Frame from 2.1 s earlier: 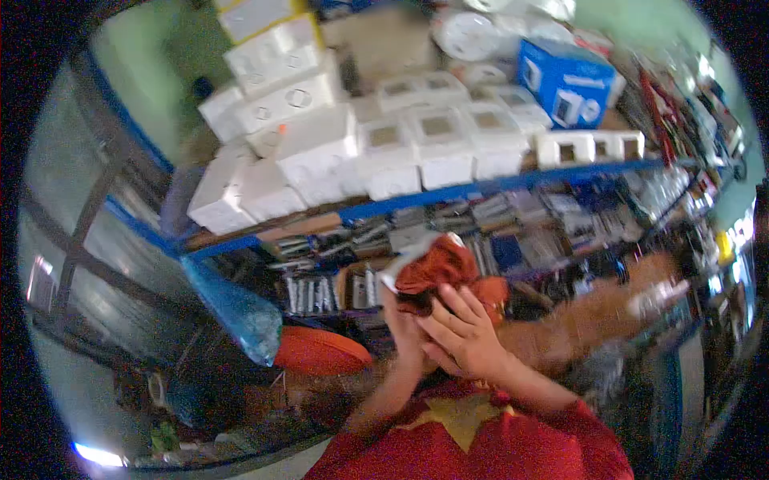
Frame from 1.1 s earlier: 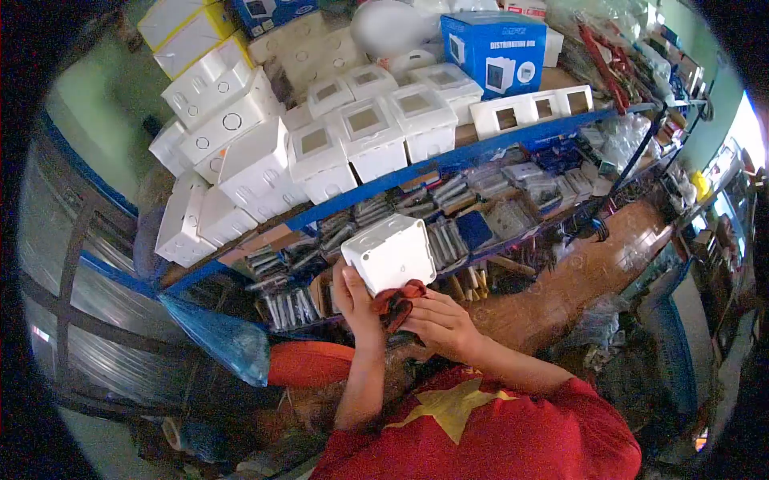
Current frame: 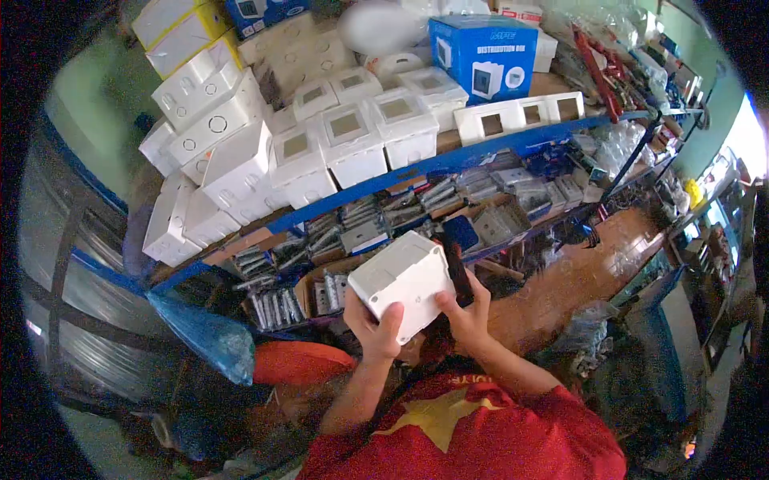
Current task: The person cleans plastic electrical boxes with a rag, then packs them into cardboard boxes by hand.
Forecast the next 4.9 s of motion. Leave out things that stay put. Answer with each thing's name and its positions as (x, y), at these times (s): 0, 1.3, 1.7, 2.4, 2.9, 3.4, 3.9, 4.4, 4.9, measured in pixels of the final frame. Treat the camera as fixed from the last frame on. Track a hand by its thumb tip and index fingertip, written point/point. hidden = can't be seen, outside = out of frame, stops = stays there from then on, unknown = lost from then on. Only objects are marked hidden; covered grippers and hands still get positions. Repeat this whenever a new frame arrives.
red-orange rag: (457, 274) (417, 240) (446, 323) (445, 319) (445, 242) (433, 283) (395, 332) (387, 342) (407, 330)
white plastic junction box: (402, 286) (413, 277) (402, 261) (365, 271) (408, 292) (385, 299) (384, 292) (221, 294) (186, 209)
left hand: (394, 303)/(374, 270) (421, 294)/(397, 249) (409, 296)/(383, 253) (336, 291)/(316, 257) (370, 296)/(370, 252) (366, 305)/(350, 264) (387, 320)/(361, 284) (217, 334)/(150, 283) (168, 244)/(179, 175)
right hand: (431, 294)/(442, 263) (448, 276)/(431, 239) (474, 322)/(456, 311) (455, 319)/(439, 307) (430, 276)/(439, 238) (420, 288)/(427, 274) (384, 341)/(407, 315) (393, 318)/(401, 315) (414, 318)/(419, 315)

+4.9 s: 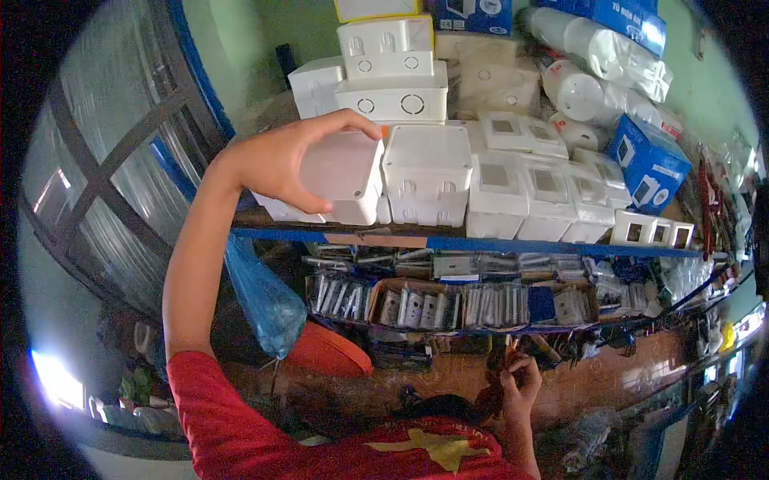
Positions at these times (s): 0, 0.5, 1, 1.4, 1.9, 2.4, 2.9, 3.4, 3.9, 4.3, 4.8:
red-orange rag: (495, 382) (486, 362) (511, 361) (583, 363) (642, 349) (675, 347) (650, 354) (628, 378) (622, 385) (668, 364) (645, 396)
white plastic junction box: (341, 174) (348, 158) stops
large white plastic junction box: (428, 158) (428, 158) (435, 161) (444, 281) (623, 316) (626, 368) (615, 376) (594, 386) (580, 392) (611, 374) (617, 367)
left hand: (325, 208)/(374, 137) (336, 176)/(362, 128) (429, 193)/(437, 146) (406, 318)/(409, 268) (634, 380)/(601, 321) (632, 394)/(623, 338) (627, 397)/(613, 345) (595, 412)/(607, 367) (584, 411)/(592, 370) (607, 399)/(622, 358) (622, 392)/(630, 346)
right hand: (505, 373)/(512, 372) (490, 370)/(497, 368) (511, 370)/(520, 367) (615, 353)/(610, 313) (640, 363)/(657, 325) (681, 351)/(686, 338) (670, 328)/(668, 323) (636, 360)/(640, 358) (623, 385)/(631, 379) (649, 379)/(659, 366) (672, 369)/(676, 368)

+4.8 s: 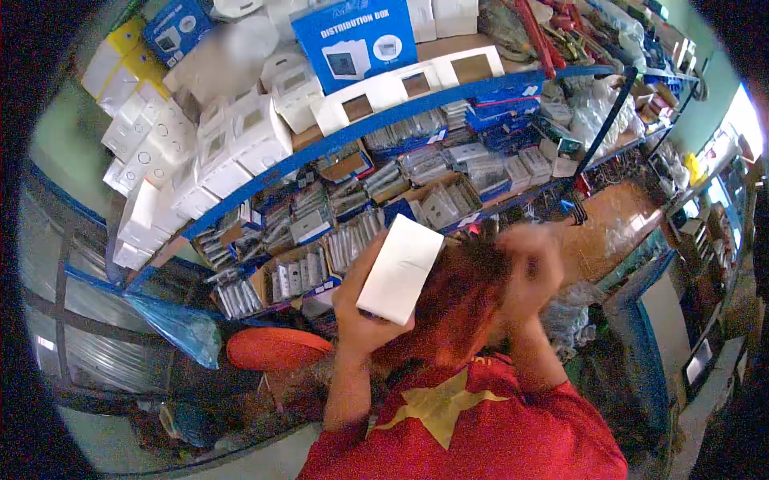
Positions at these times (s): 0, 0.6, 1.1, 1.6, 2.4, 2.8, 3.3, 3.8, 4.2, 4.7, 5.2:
red-orange rag: (457, 300) (455, 222) (470, 290) (450, 307) (409, 300) (516, 280) (473, 319) (430, 327) (342, 327) (314, 325) (318, 320)
large white plastic junction box: (400, 269) (391, 276) (399, 273) (407, 252) (392, 246) (396, 253) (422, 246) (391, 292) (285, 323) (135, 200) (153, 196)
left hand: (418, 300)/(381, 239) (343, 264)/(382, 238) (358, 291)/(356, 251) (434, 310)/(347, 235) (361, 254)/(381, 240) (387, 295)/(374, 228) (449, 286)/(379, 238) (395, 311)/(337, 275) (303, 369)/(259, 311) (144, 226)/(122, 187) (157, 225)/(141, 181)
right hand: (507, 245)/(510, 241) (412, 301)/(428, 249) (443, 284)/(456, 259) (443, 304)/(431, 222) (413, 328)/(421, 321) (502, 279)/(521, 256) (475, 306)/(475, 285) (415, 317)/(415, 302) (325, 336)/(319, 323) (310, 311)/(311, 304) (318, 306)/(319, 299)

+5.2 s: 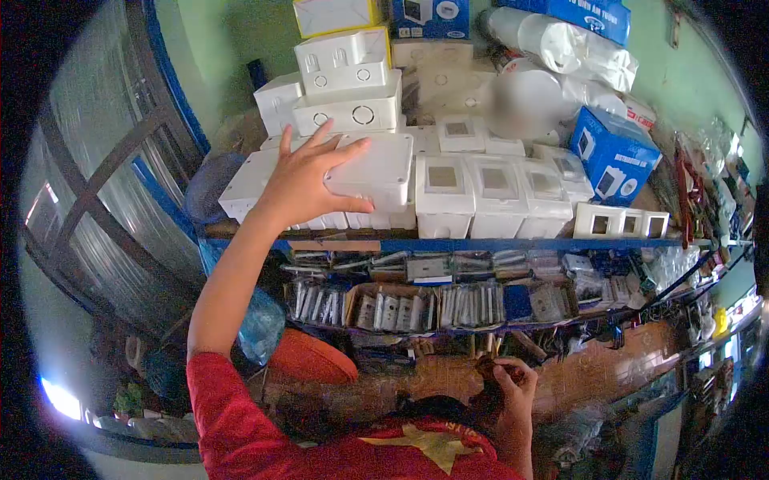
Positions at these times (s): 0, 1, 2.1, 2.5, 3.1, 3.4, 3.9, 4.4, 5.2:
red-orange rag: (488, 384) (486, 371) (604, 320) (609, 344) (626, 361) (627, 363) (624, 368) (597, 386) (559, 410)
small white plastic junction box: (340, 53) (340, 53) (520, 268) (551, 341) (566, 340) (561, 349) (582, 348) (551, 339) (583, 361)
left hand: (365, 213)/(365, 143) (296, 76)/(294, 31) (549, 321)/(536, 271) (600, 366)/(582, 301) (605, 375)/(593, 332) (589, 378)/(587, 335) (610, 381)/(592, 326) (551, 345)/(565, 319) (582, 334)/(580, 342)
right hand: (495, 371)/(497, 365) (501, 349)/(503, 347) (609, 302)/(637, 241) (613, 322)/(621, 303) (590, 393)/(619, 363) (597, 397)/(630, 353) (606, 387)/(627, 359) (616, 380)/(621, 363) (569, 386)/(573, 379)

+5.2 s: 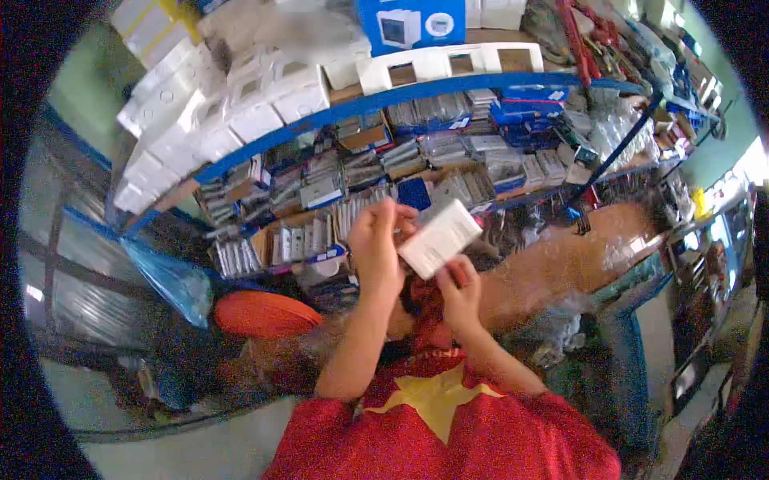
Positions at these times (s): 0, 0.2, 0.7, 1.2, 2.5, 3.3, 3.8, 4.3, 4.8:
red-orange rag: (428, 306) (407, 289) (384, 312) (376, 221) (297, 250) (306, 240) (262, 212) (328, 228) (336, 267)
small white plastic junction box: (440, 239) (422, 244) (389, 284) (296, 233) (254, 249) (271, 259) (254, 242) (253, 230) (256, 229)
left hand: (386, 200)/(398, 211) (396, 224)/(400, 224) (367, 290)/(376, 291) (280, 254)/(270, 214) (247, 274)/(245, 237) (273, 287)/(257, 243) (273, 264)/(241, 218) (264, 262)/(233, 219) (272, 261)/(237, 216)
right hand: (435, 274)/(439, 265) (399, 279)/(401, 266) (374, 293)/(374, 287) (432, 251)/(422, 135) (299, 214)/(319, 212) (308, 235)/(303, 222) (261, 232)/(263, 208) (335, 234)/(344, 215) (332, 270)/(329, 257)

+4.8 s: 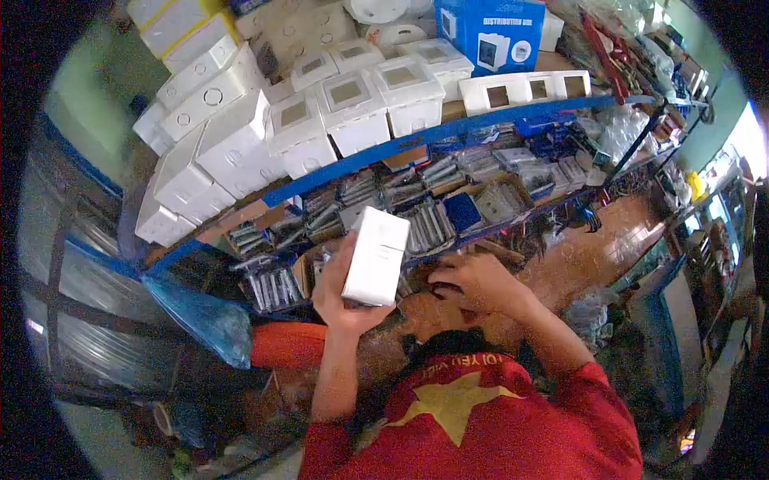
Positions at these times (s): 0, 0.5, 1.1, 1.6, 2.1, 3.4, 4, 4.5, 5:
red-orange rag: (447, 288) (428, 276) (453, 249) (466, 202) (470, 227) (527, 228) (510, 224) (498, 222) (479, 233)
small white plastic junction box: (376, 257) (380, 249) (428, 273) (438, 251) (456, 267) (469, 268) (443, 249) (453, 259) (453, 270)
left hand: (396, 290)/(353, 242) (397, 282)/(356, 235) (444, 292)/(413, 241) (459, 287)/(425, 233) (479, 309)/(450, 254) (474, 316)/(435, 221) (455, 292)/(402, 217) (462, 302)/(421, 225) (459, 311)/(420, 238)
right hand: (443, 291)/(438, 278) (446, 287)/(429, 269) (447, 215)/(446, 184) (479, 219)/(468, 184) (465, 233)/(454, 217) (531, 239)/(531, 197) (505, 238)/(507, 206) (488, 235)/(486, 201) (467, 249)/(463, 219)

